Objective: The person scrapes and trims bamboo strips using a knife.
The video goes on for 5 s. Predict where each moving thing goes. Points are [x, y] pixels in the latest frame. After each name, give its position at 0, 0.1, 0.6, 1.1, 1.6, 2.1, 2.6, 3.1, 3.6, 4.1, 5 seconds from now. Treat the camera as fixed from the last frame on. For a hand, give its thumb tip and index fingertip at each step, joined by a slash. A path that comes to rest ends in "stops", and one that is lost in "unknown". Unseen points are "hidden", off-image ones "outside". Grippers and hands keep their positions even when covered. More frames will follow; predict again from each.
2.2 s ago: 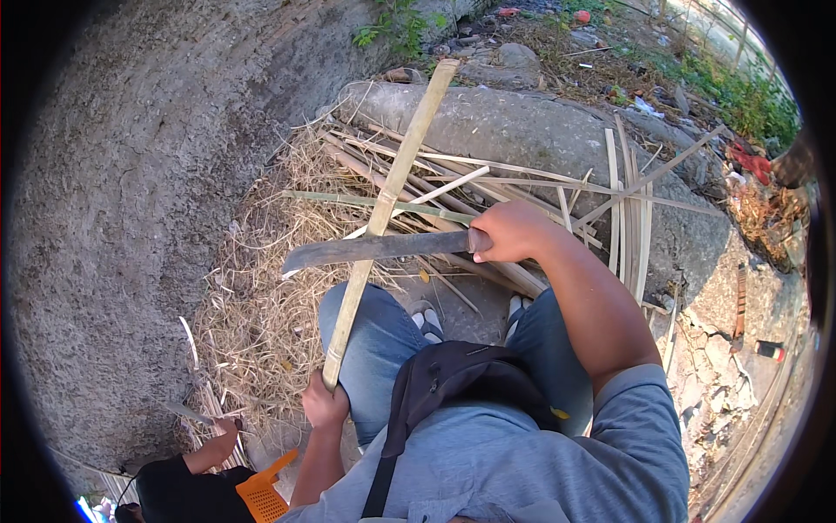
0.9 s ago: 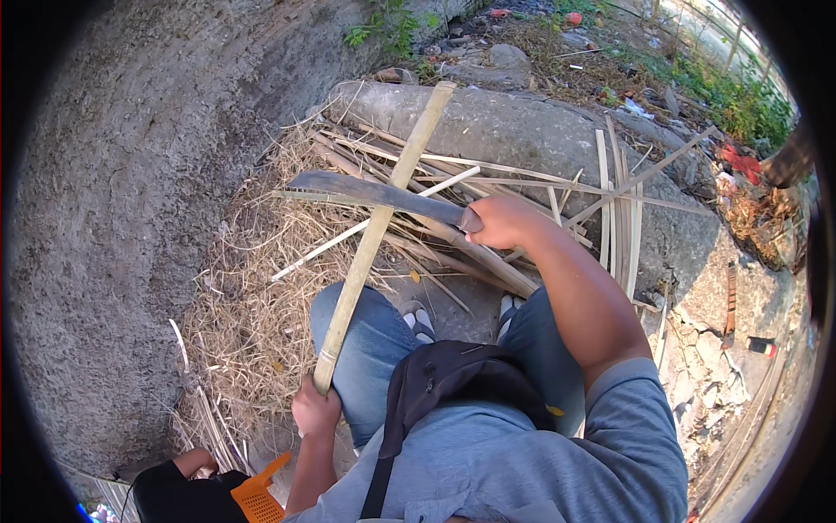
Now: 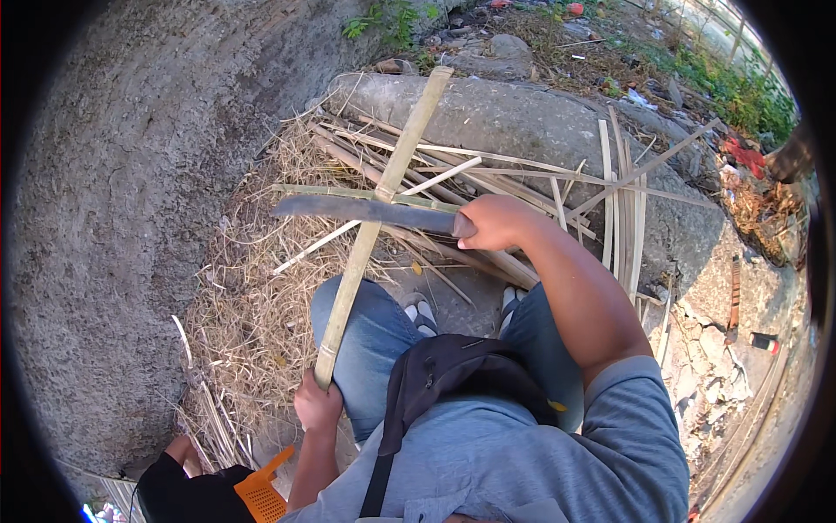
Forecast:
long steel machete: [379, 211] [392, 175] [381, 198] [372, 239] [374, 250] [382, 211] [404, 158] [393, 170] [372, 221] [370, 261] [388, 176]
left hand: [328, 386]/[317, 374] [328, 386]/[318, 373] [327, 383]/[321, 373] [326, 384]/[321, 376] [323, 388]/[319, 376] [325, 402]/[332, 398] [327, 402]/[333, 397] [327, 399]/[333, 398] [331, 393]/[327, 385] stops
right hand: [467, 251]/[470, 232] [471, 233]/[477, 217] [475, 238]/[478, 222] [468, 257]/[471, 238] [470, 260]/[473, 241] [476, 246]/[482, 230] [481, 216]/[488, 203] [476, 229]/[484, 213] [470, 257]/[473, 239] [468, 274]/[464, 255] [469, 241]/[475, 224]

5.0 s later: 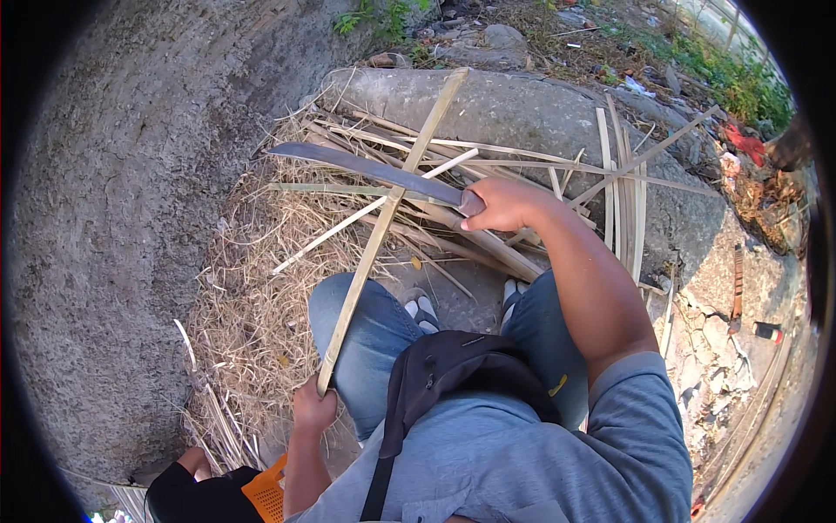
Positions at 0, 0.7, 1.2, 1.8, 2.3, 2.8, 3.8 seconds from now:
long steel machete: [381, 171] [390, 166] [379, 171] [383, 152] [361, 253] [362, 242] [391, 151]
right hand: [467, 235]/[472, 217] [469, 229]/[480, 213] [467, 230]/[474, 214] [469, 222]/[474, 208] [463, 266]/[462, 245] [462, 262]/[461, 242] [473, 211]/[482, 195]

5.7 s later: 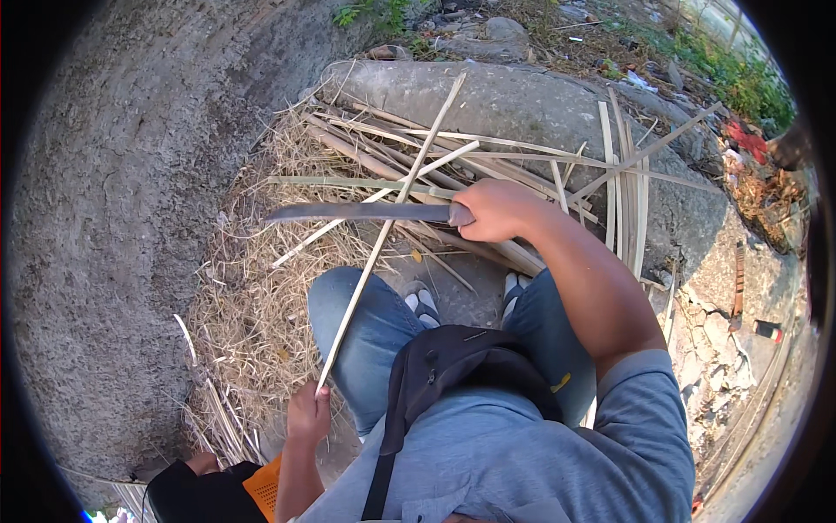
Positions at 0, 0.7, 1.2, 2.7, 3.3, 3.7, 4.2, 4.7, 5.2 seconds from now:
long steel machete: [372, 211] [358, 252] [358, 226] [368, 181] [374, 144] [357, 241] [356, 269] [352, 275] [345, 253]
right hand: [467, 224]/[468, 212] [464, 245]/[460, 233] [466, 237]/[462, 228] [470, 220]/[471, 211] [469, 204]/[479, 194] [468, 245]/[464, 236] [463, 258]/[457, 246] [457, 259]/[455, 249] [453, 255]/[454, 243]

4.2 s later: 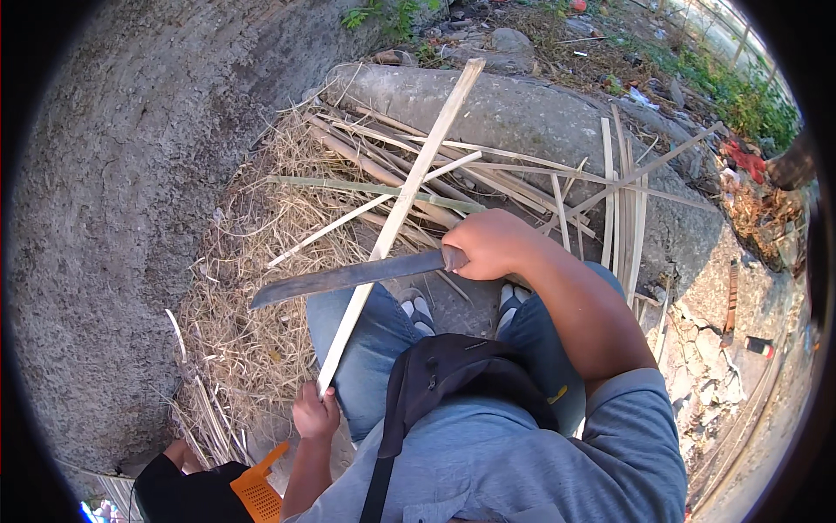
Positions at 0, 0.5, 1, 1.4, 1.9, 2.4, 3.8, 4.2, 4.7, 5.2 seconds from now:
long steel machete: [359, 273] [355, 279] [349, 257] [358, 224] [360, 193] [362, 206] [364, 239] [374, 182] [392, 143] [371, 188]
long flat bamboo strip: [393, 224] [393, 221] [389, 218] [391, 218] [377, 208] [382, 215] [390, 224] [388, 223] [394, 221] [389, 213]
left hand: [334, 387]/[320, 388] [336, 388]/[321, 387] [335, 388]/[321, 388] [337, 384]/[323, 384] [329, 381]/[318, 386] [334, 380]/[318, 382] [336, 396]/[328, 404] [338, 395]/[329, 400] [339, 393]/[329, 395] [337, 393]/[326, 394]
right hand: [467, 268]/[462, 256] [461, 269]/[459, 259] [457, 265]/[458, 254] [467, 253]/[468, 244] [467, 230]/[462, 222] [466, 238]/[468, 227] [472, 253]/[468, 244] [478, 228]/[480, 219] [485, 212]/[490, 201] [479, 233]/[485, 222]

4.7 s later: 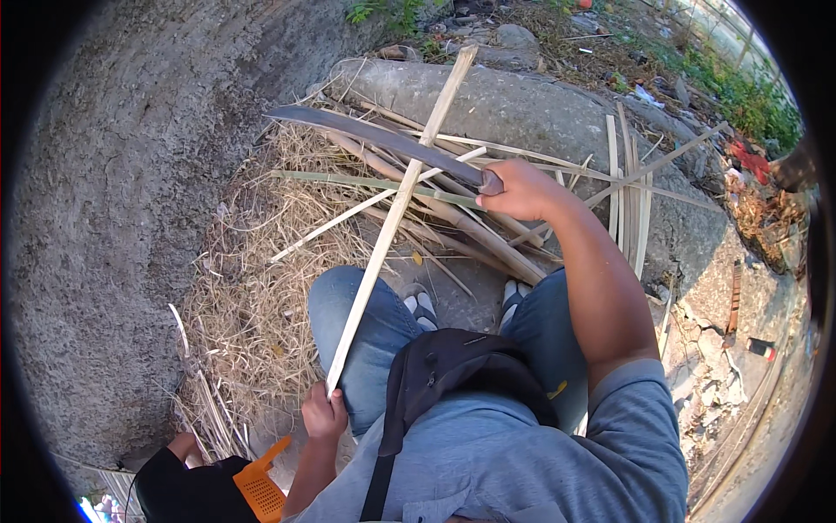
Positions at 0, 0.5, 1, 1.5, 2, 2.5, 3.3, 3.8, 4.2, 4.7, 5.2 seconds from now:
long steel machete: [391, 140] [370, 185] [365, 247] [366, 242] [374, 181] [387, 138] [345, 209] [410, 92] [445, 69] [411, 114] [386, 148]
right hand: [484, 207]/[490, 196] [478, 228]/[485, 217] [478, 246]/[477, 235] [478, 246]/[477, 236] [483, 224]/[490, 214] [488, 206]/[500, 193] [463, 236]/[469, 222] [491, 177]/[500, 169] [513, 175]/[522, 167] [504, 187]/[515, 178] [501, 192]/[509, 180]

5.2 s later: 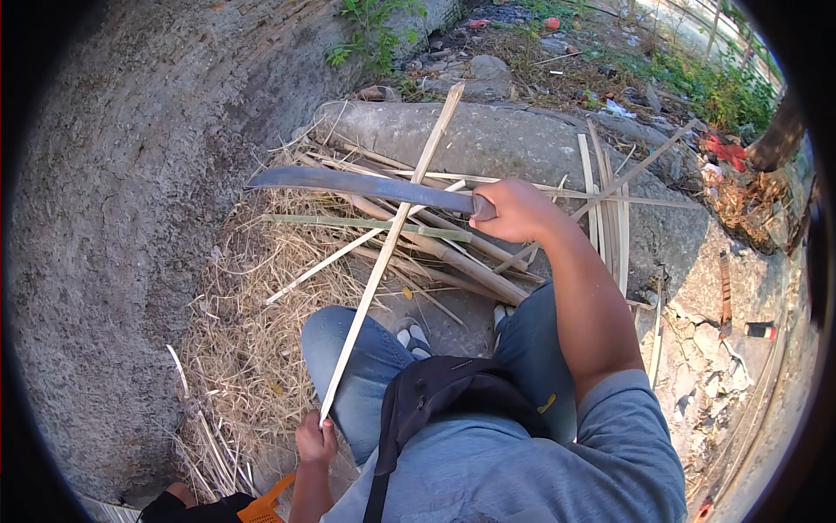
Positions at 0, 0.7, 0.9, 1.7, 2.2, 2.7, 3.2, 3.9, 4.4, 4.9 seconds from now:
long steel machete: [374, 187] [417, 114] [415, 99] [441, 114] [377, 227] [365, 245] [374, 185] [446, 130] [359, 226] [359, 214]
long flat bamboo strip: [387, 248] [390, 244] [390, 240] [391, 287] [384, 285] [380, 279] [377, 274] stops
left hand: [332, 418]/[326, 423] [331, 415]/[323, 424] [331, 415]/[323, 423] [321, 442]/[316, 451] [322, 443]/[316, 454] [323, 439]/[319, 449] [324, 436]/[319, 446] stops
right hand: [482, 221]/[488, 210] [492, 198]/[505, 191] [489, 206]/[499, 203] [505, 194]/[510, 187] [481, 241]/[483, 229] [472, 250]/[473, 241] [477, 228]/[478, 219] [504, 193]/[516, 187] [475, 235]/[476, 223] [466, 234]/[470, 222]

